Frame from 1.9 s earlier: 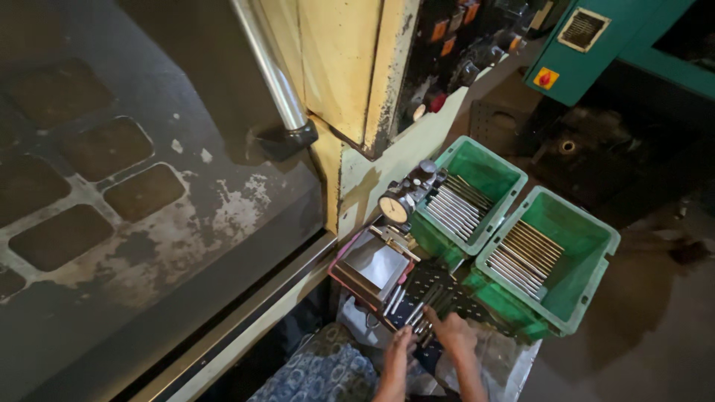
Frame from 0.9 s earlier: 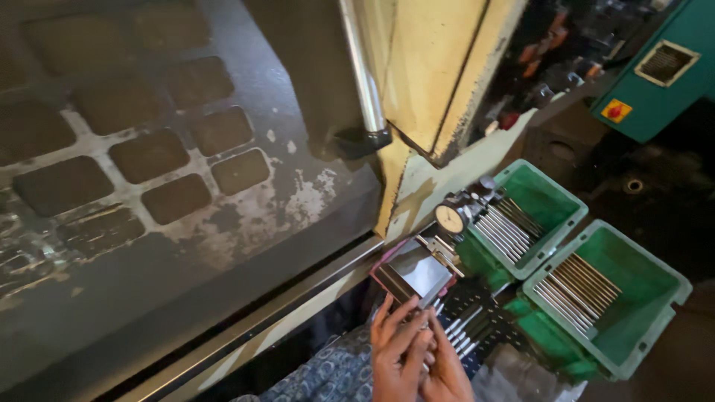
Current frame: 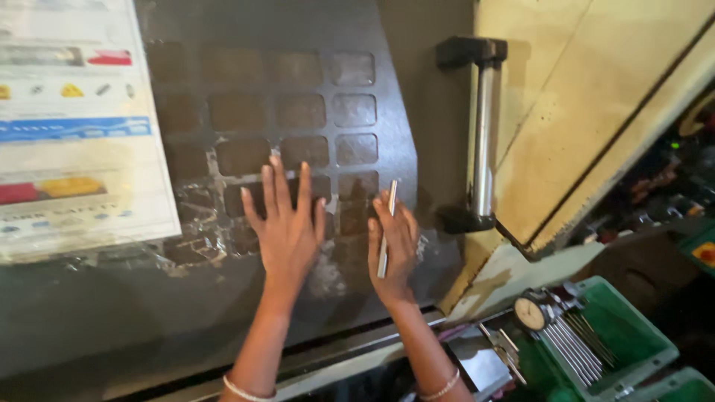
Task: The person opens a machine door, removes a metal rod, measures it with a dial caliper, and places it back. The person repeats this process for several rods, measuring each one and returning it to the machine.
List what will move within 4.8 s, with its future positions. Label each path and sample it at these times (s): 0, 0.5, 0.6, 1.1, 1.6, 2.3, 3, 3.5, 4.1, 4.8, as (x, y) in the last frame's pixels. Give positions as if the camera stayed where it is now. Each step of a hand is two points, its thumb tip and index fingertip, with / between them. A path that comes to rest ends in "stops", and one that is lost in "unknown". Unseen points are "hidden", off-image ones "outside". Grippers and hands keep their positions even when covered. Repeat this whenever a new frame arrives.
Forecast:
shiny metal rod: (388, 228) (362, 208) stops
right hand: (374, 222)/(379, 202) (352, 202)/(355, 179) stops

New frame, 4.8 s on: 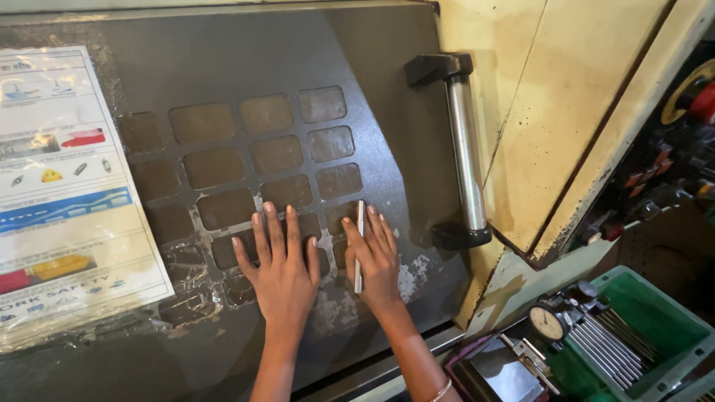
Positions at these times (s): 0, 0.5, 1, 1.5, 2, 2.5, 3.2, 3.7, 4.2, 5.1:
shiny metal rod: (359, 247) (359, 246) (359, 247) (362, 250) (364, 251) (369, 253) (386, 255) (404, 262) (405, 260) (413, 281)
left hand: (311, 239)/(289, 208) (311, 240)/(289, 209) (311, 239)/(289, 209) (310, 239)/(289, 210) (311, 240)/(290, 209) (312, 240)/(292, 211) (338, 245)/(338, 212) (356, 256)/(366, 233) (358, 256)/(365, 232) (348, 247)/(352, 219)
right hand: (353, 242)/(347, 219) (352, 243)/(346, 219) (352, 243)/(347, 219) (355, 246)/(351, 221) (357, 246)/(352, 226) (360, 242)/(358, 226) (381, 246)/(385, 231) (416, 253)/(392, 239) (425, 247)/(397, 239) (414, 268)/(409, 245)

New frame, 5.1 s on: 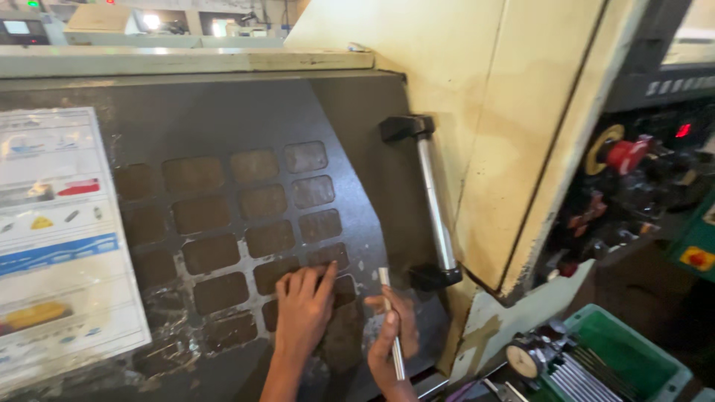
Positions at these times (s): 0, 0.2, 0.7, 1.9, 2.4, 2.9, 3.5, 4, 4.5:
shiny metal rod: (392, 324) (446, 289) (459, 260) (469, 265) (477, 277) (479, 281) (498, 349) outside outside
left hand: (328, 292)/(333, 264) (328, 289)/(329, 260) (338, 275)/(328, 241) (386, 264)/(374, 231) (468, 211)/(453, 209) (468, 220)/(458, 216) (469, 230)/(460, 225) (468, 230)/(457, 228) (464, 230)/(454, 230)
right hand: (392, 311)/(387, 288) (436, 277)/(446, 254) (446, 242)/(450, 225) (466, 245)/(458, 231) (472, 255)/(472, 239) (475, 263)/(474, 252) (489, 322)/(484, 304) outside outside

